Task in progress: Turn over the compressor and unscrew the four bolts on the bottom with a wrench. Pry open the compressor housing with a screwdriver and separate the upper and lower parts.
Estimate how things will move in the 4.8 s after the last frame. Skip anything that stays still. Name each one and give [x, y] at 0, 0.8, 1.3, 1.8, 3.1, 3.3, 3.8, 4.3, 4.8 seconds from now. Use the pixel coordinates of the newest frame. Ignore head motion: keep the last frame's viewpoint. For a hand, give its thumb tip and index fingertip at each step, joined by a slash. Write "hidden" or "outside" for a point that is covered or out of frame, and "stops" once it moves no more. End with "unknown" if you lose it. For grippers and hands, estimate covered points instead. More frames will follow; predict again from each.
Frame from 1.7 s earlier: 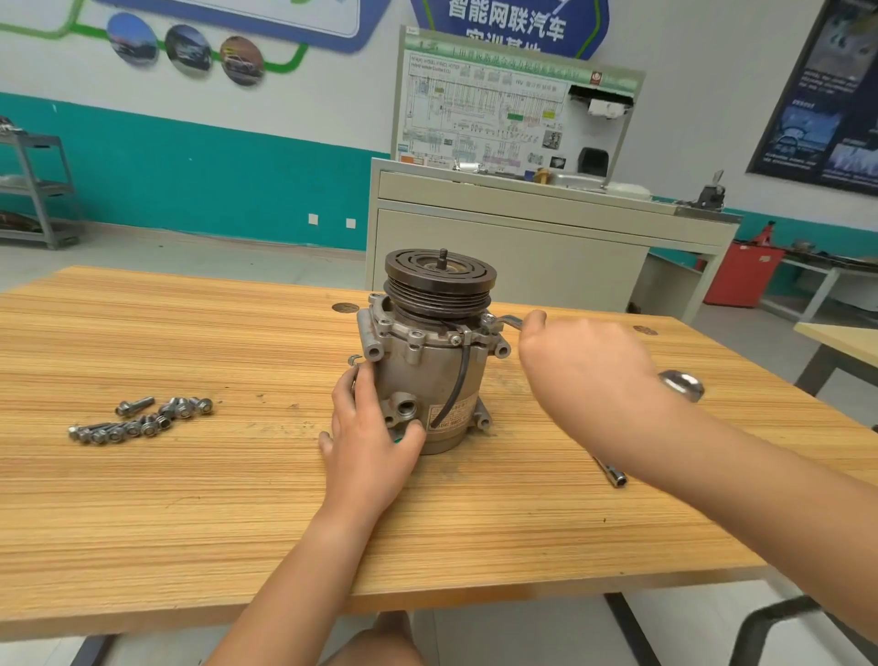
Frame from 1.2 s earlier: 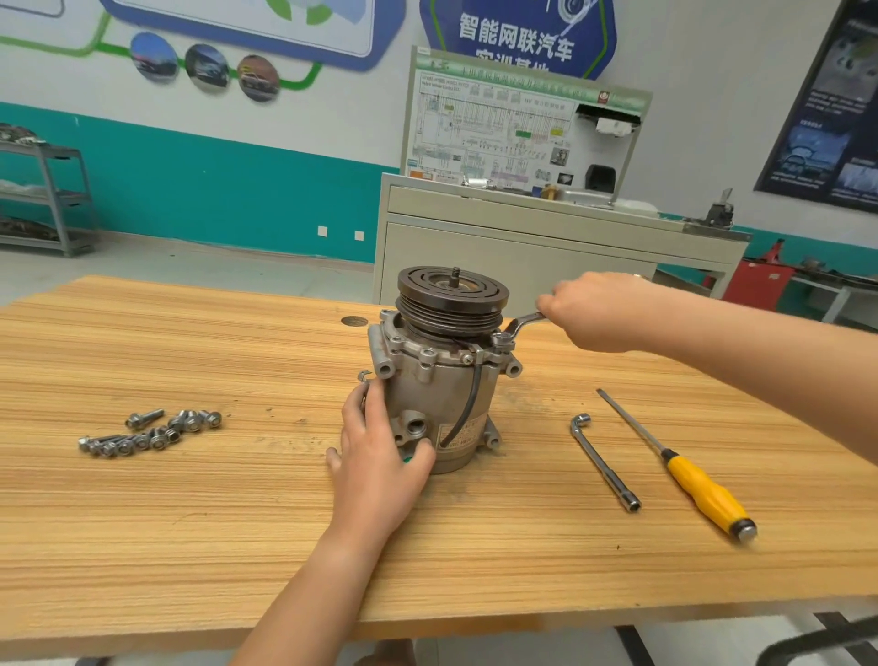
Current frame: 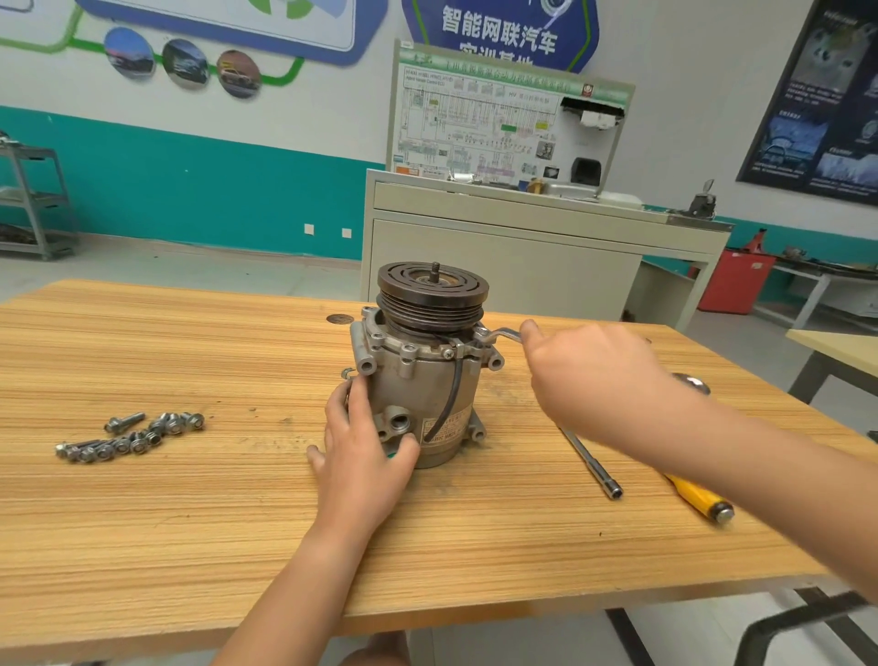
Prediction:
silver ring wrench: [583, 353] [578, 363] [536, 376] [521, 388] [554, 419] [556, 443] [545, 447] stops
yellow-handled screwdriver: [682, 485] [682, 485] [682, 485] [682, 485] [682, 485] [682, 485] [679, 447] [710, 468] [596, 501]
silver flange bolt: [483, 336] hidden hidden [126, 350] [76, 437] stops
left hand: [409, 429]/[357, 367] [485, 317]/[487, 306] [487, 320]/[486, 324] [120, 361]/[127, 343] [386, 369]/[334, 305] [421, 406]/[349, 331] [413, 415]/[366, 357] [410, 413]/[360, 359] [402, 409]/[362, 371]
right hand: [556, 345]/[522, 307] [561, 350]/[543, 351] [512, 364]/[501, 379] [501, 370]/[489, 382] [540, 409]/[532, 407] [545, 432]/[538, 427] [635, 421]/[649, 411] [675, 508]/[662, 492] [636, 509]/[604, 446]

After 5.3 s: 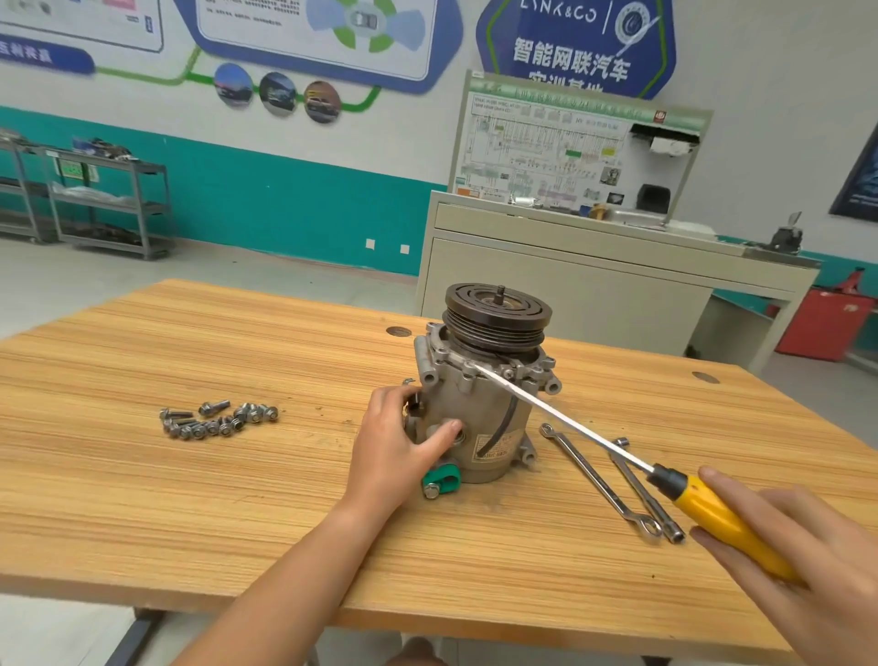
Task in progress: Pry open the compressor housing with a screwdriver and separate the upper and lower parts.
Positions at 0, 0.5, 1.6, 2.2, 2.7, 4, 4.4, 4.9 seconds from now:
grey compressor housing: [480, 419] [479, 419] [479, 420] [477, 419] [473, 421] [468, 436] [468, 434] [470, 444]
yellow-handled screwdriver: [668, 482] [652, 466] [666, 553] [685, 497] [602, 468] [559, 514] [557, 500] [561, 531]
left hand: [457, 423]/[422, 380] [458, 423]/[423, 384] [455, 421]/[417, 380] [456, 420]/[418, 380] [471, 430]/[421, 401] [459, 464]/[413, 412] [469, 447]/[421, 408] [476, 464]/[434, 421]
right hand: [718, 513]/[707, 458] [688, 476]/[683, 457] [665, 567]/[695, 560] [686, 517]/[708, 502] [582, 503]/[595, 440] [562, 568]/[564, 475] [580, 533]/[581, 444] [555, 648]/[574, 571]

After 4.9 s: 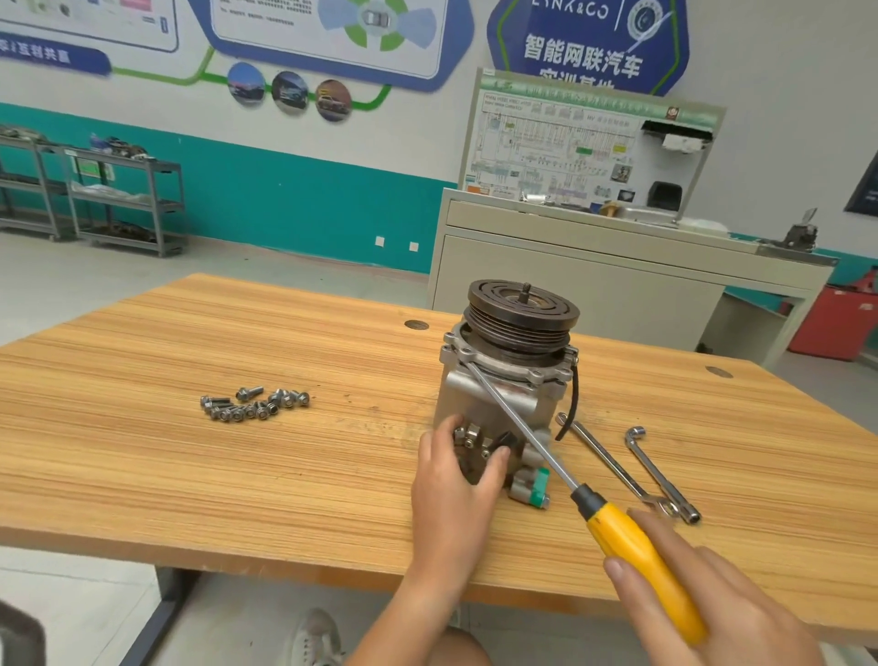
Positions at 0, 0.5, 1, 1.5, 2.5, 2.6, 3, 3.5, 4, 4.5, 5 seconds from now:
grey compressor housing: [497, 426] [500, 428] [502, 428] [500, 425] [491, 405] [492, 413] [494, 416] [495, 415] [495, 417] [501, 411] [489, 405]
compressor top cover with pulley: [519, 328] [517, 326] [518, 333] [519, 337] [498, 321] [501, 325] [503, 326] [504, 324] [505, 325] [509, 324] [499, 323]
yellow-handled screwdriver: [589, 503] [601, 491] [687, 446] [586, 356] [634, 464] [638, 464] [672, 429] [635, 460] [683, 515] [617, 380] [599, 353]
left hand: [503, 444]/[461, 404] [500, 440]/[458, 405] [404, 341]/[416, 344] [458, 314]/[493, 342] [428, 325]/[473, 338] [429, 336]/[472, 348] [427, 340]/[467, 347] [426, 339]/[467, 343] [483, 425]/[470, 371] [489, 402]/[481, 361] [467, 429]/[450, 349]
right hand: [585, 606]/[602, 538] [615, 579]/[623, 511] [612, 495]/[639, 521] [540, 404]/[560, 420] [618, 525]/[612, 472] [628, 509]/[627, 458] [689, 458]/[645, 434] [639, 501]/[616, 443] [672, 560]/[644, 527] [565, 391]/[608, 369] [559, 360]/[594, 350]

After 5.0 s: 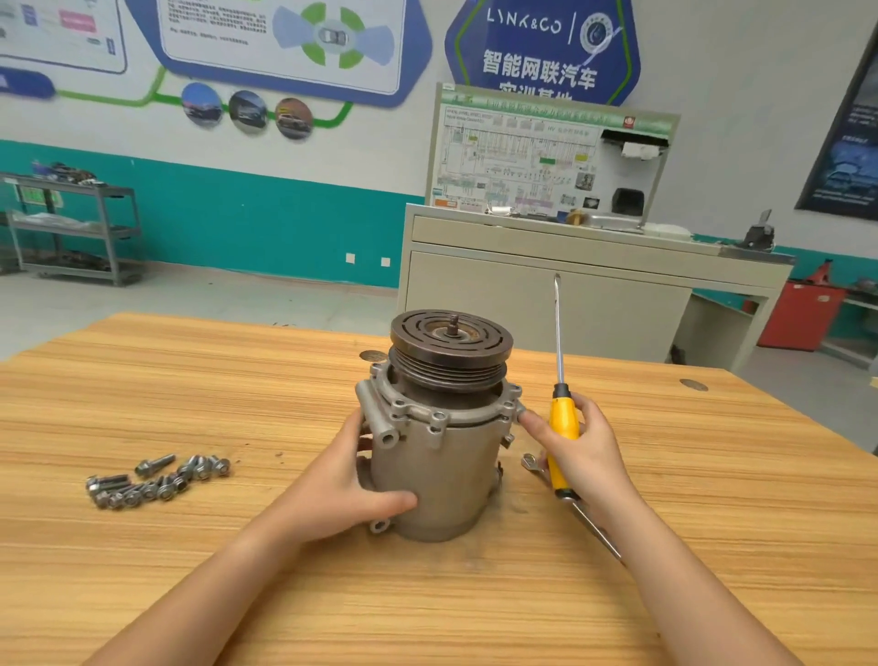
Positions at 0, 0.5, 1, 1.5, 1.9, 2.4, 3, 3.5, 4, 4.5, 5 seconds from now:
grey compressor housing: [435, 470] [433, 470] [429, 467] [428, 466] [433, 470] [440, 463] [474, 454] stops
compressor top cover with pulley: [449, 363] [443, 361] [443, 357] [440, 352] [441, 359] [444, 355] [488, 358] [486, 358] [490, 336] [486, 333] [501, 324]
yellow-handled screwdriver: [561, 394] [594, 533] [587, 544] [534, 582] [630, 620] [702, 525] hidden hidden [682, 506] stops
left hand: [415, 495]/[393, 398] [430, 525]/[386, 442] [434, 525]/[383, 444] [429, 520]/[388, 448] [429, 520]/[391, 451] [419, 509]/[405, 445] [441, 408]/[380, 331] [502, 390]/[449, 300] [495, 340]/[455, 271] [487, 342]/[459, 270] [506, 335]/[474, 264]
right hand: [516, 408]/[557, 388] [598, 569]/[572, 541] [550, 596]/[544, 544] [493, 665]/[512, 546] outside/[603, 628] [684, 528]/[704, 539] [548, 408]/[577, 335] [492, 373]/[495, 333] [500, 327]/[500, 298] [490, 329]/[495, 293] [516, 321]/[504, 290]

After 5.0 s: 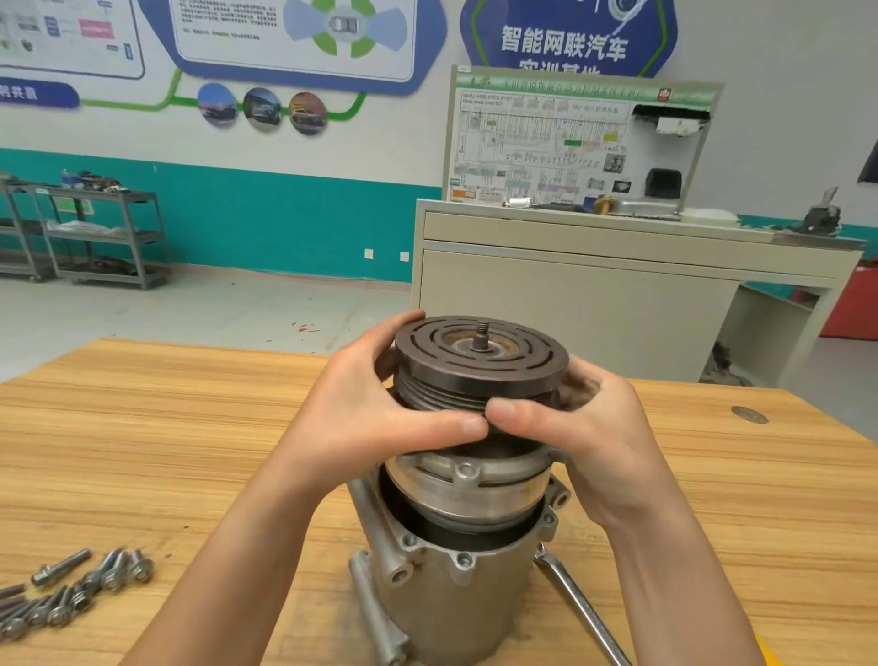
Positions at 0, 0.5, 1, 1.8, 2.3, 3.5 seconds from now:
compressor top cover with pulley: [476, 416] [457, 413] [460, 380] [250, 427] outside [196, 542]
left hand: [479, 442]/[443, 317] [462, 425]/[435, 332] [458, 381]/[432, 290] [192, 441]/[244, 272] outside/[156, 569] [212, 455]/[223, 473]
right hand: [491, 428]/[484, 359] [459, 404]/[467, 350] [459, 370]/[469, 323] [217, 406]/[283, 331] outside/[149, 605] [256, 445]/[248, 467]

